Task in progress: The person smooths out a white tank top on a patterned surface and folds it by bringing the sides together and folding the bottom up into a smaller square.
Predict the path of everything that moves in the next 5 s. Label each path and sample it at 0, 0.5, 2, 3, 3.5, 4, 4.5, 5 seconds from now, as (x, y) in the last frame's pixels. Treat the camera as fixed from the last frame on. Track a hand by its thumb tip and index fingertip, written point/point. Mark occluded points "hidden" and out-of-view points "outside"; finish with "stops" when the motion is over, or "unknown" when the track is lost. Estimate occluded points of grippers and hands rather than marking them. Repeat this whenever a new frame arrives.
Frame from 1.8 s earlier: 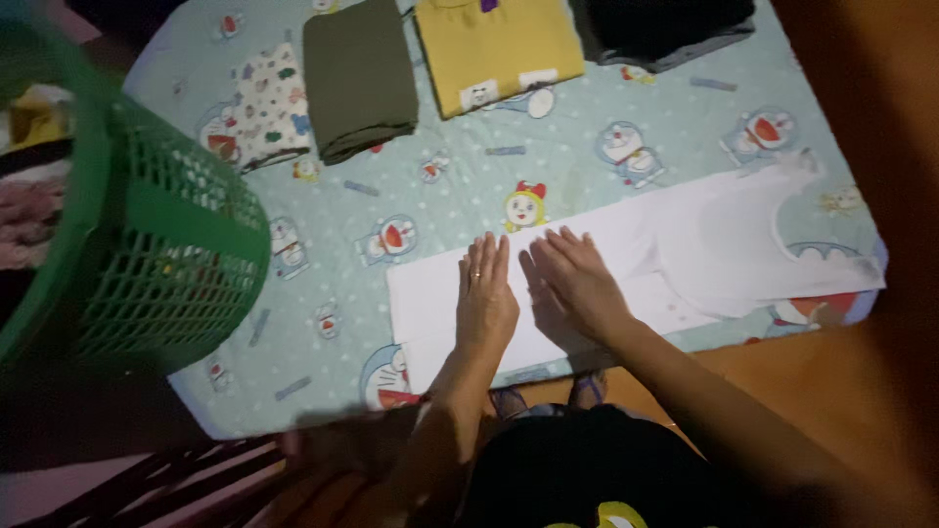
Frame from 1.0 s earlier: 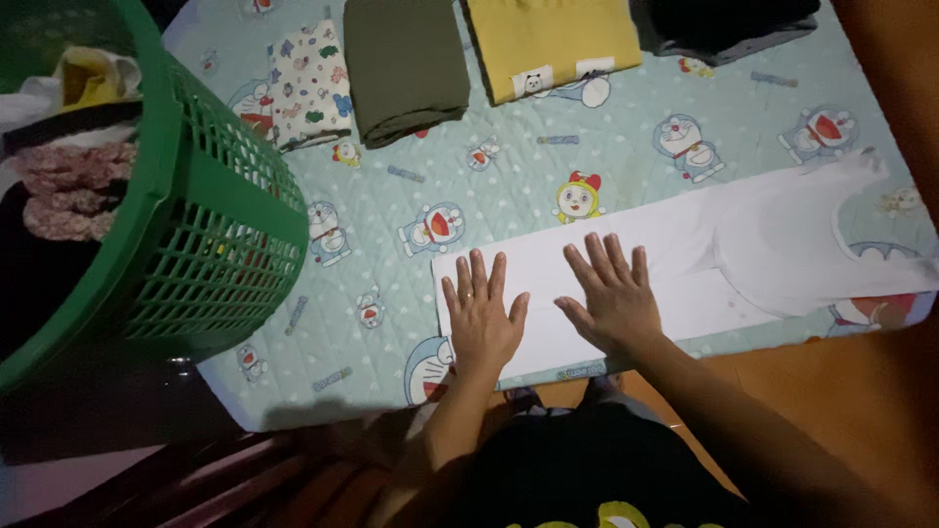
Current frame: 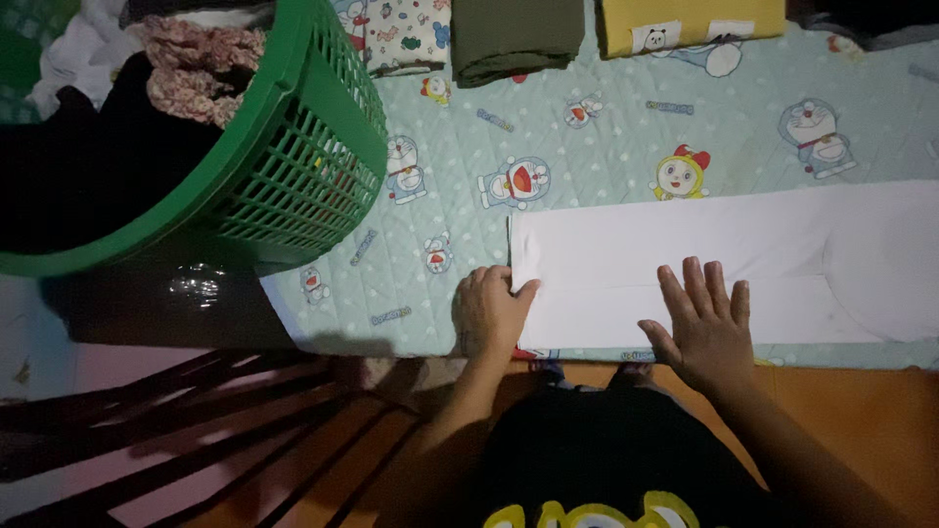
white tank top: (748, 271) (757, 270) (911, 242) (924, 244) outside outside stops
left hand: (534, 284)/(507, 277) (532, 284)/(503, 228) (892, 267)/(876, 179) outside outside outside (874, 213)/(889, 187) (877, 238)/(861, 186)
right hand: (645, 322)/(668, 269) (646, 319)/(669, 268) (889, 285)/(897, 247) outside outside outside (937, 233)/(921, 204) (911, 245)/(924, 185)

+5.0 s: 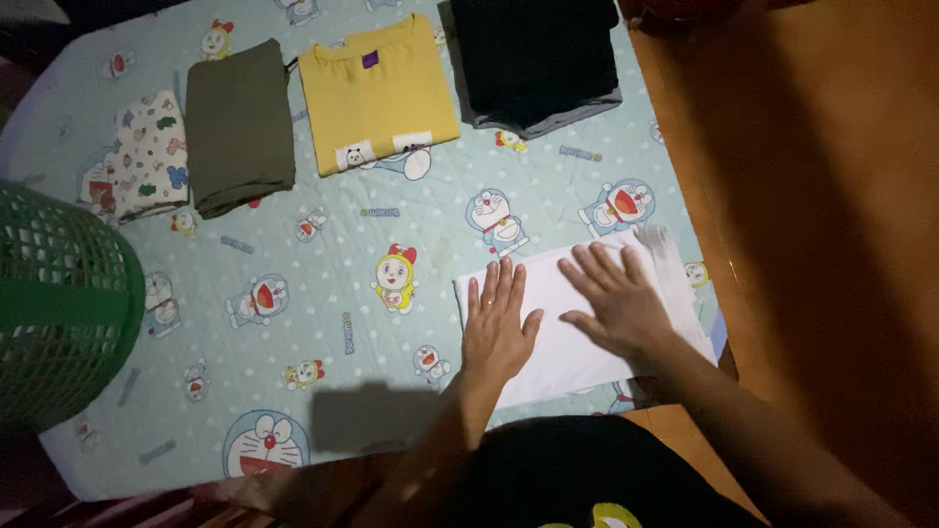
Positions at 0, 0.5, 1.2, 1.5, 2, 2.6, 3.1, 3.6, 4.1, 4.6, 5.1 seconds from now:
left hand: (540, 311)/(517, 265) (536, 317)/(509, 268) (540, 315)/(523, 274) (543, 321)/(524, 276) (547, 378)/(509, 316) (459, 288)/(454, 276) (455, 277)/(456, 277) (485, 303)/(491, 278) (491, 308)/(454, 277) (493, 311)/(463, 273) (543, 330)/(525, 283)
right hand: (561, 316)/(564, 258) (604, 263)/(633, 209) (611, 273)/(625, 237) (598, 268)/(631, 219) (520, 339)/(523, 284) (491, 408)/(464, 359) (485, 411)/(457, 361) (508, 323)/(503, 290) (500, 315)/(518, 263) (511, 317)/(540, 262) (543, 313)/(584, 264)

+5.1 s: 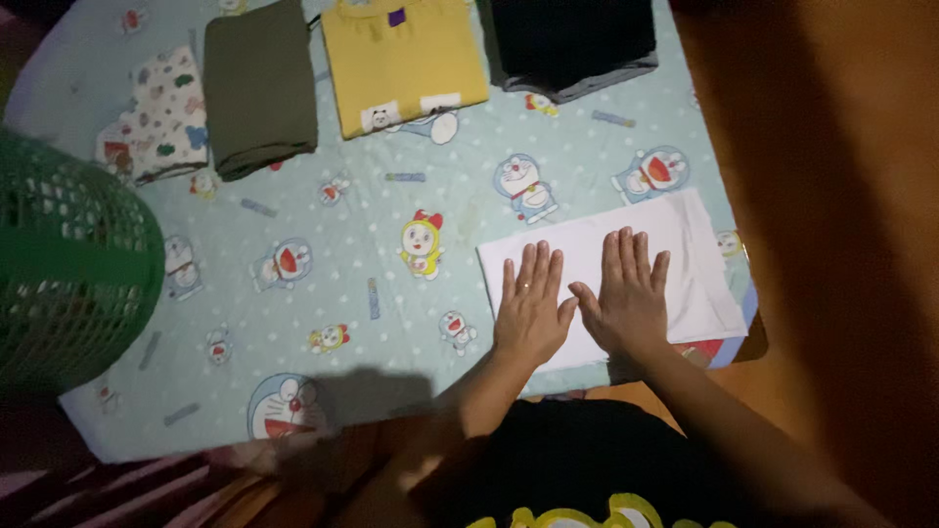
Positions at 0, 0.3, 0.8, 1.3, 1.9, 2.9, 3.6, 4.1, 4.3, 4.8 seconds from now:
white tank top: (605, 282) (605, 282) (605, 282) (605, 282) (635, 295) (589, 295) (536, 292) (456, 288) (426, 291) (390, 299)
left hand: (572, 302)/(555, 255) (578, 303)/(558, 251) (578, 304)/(558, 252) (529, 268)/(508, 231) (508, 270)/(497, 286) (486, 307)/(492, 258) (443, 299)/(445, 240) (366, 299)/(368, 244) (339, 300)/(341, 247) (300, 289)/(298, 252)
right hand: (574, 284)/(616, 235) (606, 291)/(659, 245) (659, 299)/(727, 262) (611, 333)/(618, 274) (541, 409)/(541, 374) (477, 363)/(506, 350) (454, 369)/(464, 353) (378, 364)/(378, 348) (350, 369)/(351, 353) (317, 345)/(316, 340)

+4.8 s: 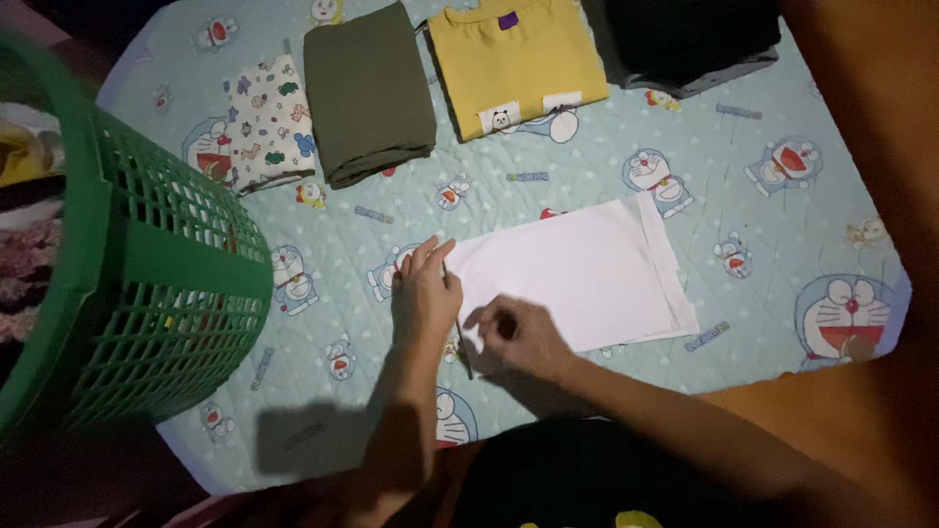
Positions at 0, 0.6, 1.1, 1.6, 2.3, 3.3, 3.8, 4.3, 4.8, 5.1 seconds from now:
white tank top: (569, 279) (566, 285) (566, 285) (566, 285) (566, 285) (566, 285) (567, 298) (578, 293) (609, 293) (634, 287)
left hand: (454, 276)/(456, 238) (516, 270)/(495, 228) (513, 262)/(461, 229) (550, 274)/(516, 227) (553, 307)/(520, 257) (457, 311)/(445, 324) (470, 312)/(450, 302) (503, 333)/(479, 272) (544, 322)/(506, 258) (594, 306)/(558, 236)
right hand: (486, 331)/(481, 326) (525, 276)/(554, 218) (600, 226)/(645, 181) (574, 278)/(622, 228) (629, 321)/(681, 279) (516, 311)/(534, 259) (544, 274)/(588, 223) (574, 273)/(599, 218) (593, 385)/(586, 305) (624, 408)/(600, 343)

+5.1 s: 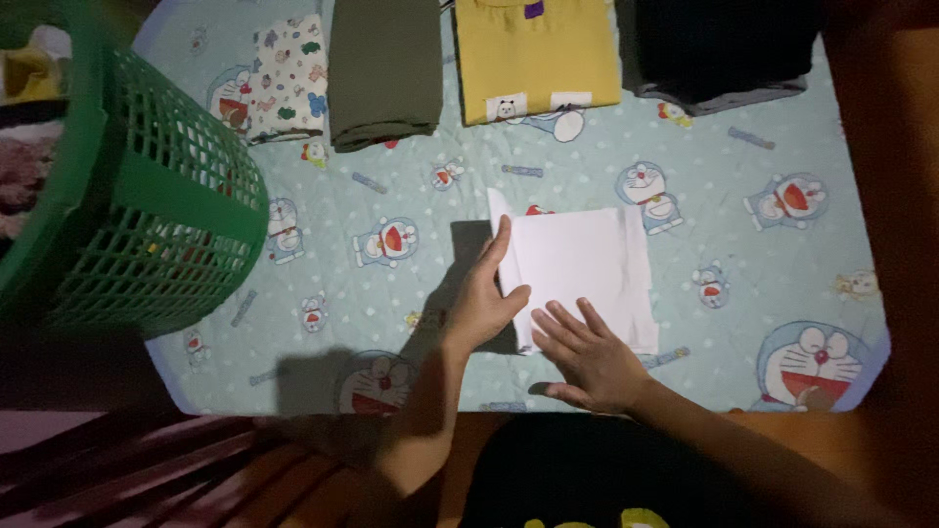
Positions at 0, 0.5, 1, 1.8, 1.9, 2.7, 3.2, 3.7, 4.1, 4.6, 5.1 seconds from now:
white tank top: (572, 279) (582, 273) (604, 271) stops
left hand: (527, 289)/(505, 215) (605, 294)/(592, 219) (664, 288)/(659, 219) (653, 270)/(669, 246) (629, 267)/(641, 243) (593, 254)/(561, 215) (590, 246)/(576, 205) (564, 242)/(530, 214) (598, 300)/(580, 257) (596, 314)/(570, 267) (539, 316)/(528, 317)
right hand: (542, 394)/(536, 329) (659, 310)/(658, 283) (701, 298)/(706, 267) (694, 277)/(703, 240) (669, 274)/(673, 236) (628, 258)/(666, 204) (607, 249)/(622, 200) (637, 238)/(680, 200) (606, 304)/(617, 255) (632, 324)/(662, 269) (643, 248)/(651, 196)

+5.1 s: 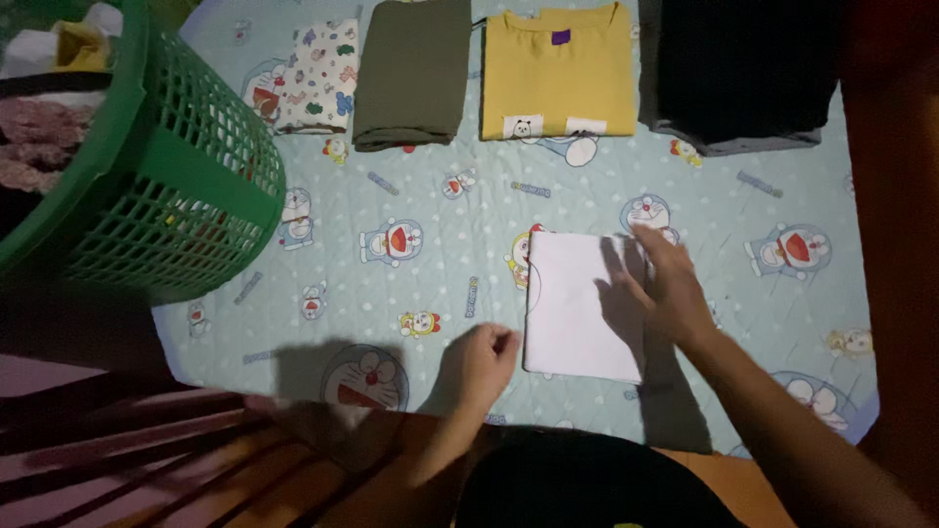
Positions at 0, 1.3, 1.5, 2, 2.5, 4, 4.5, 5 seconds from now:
white tank top: (584, 305) (544, 266) (532, 201) (534, 216) (544, 272) stops
left hand: (516, 333)/(506, 332) (495, 276)/(481, 259) (473, 221)/(471, 198) (480, 243)/(505, 237) (488, 325)/(509, 322) (525, 289)/(503, 242) (482, 276)/(462, 270) (509, 288)/(487, 297)
right hand: (624, 278)/(637, 227) (561, 214)/(558, 201) (575, 161)/(571, 153) (597, 216)/(584, 213) (590, 326)/(580, 309) (537, 333)/(532, 283) (636, 256)/(653, 243) (600, 266)/(618, 261)

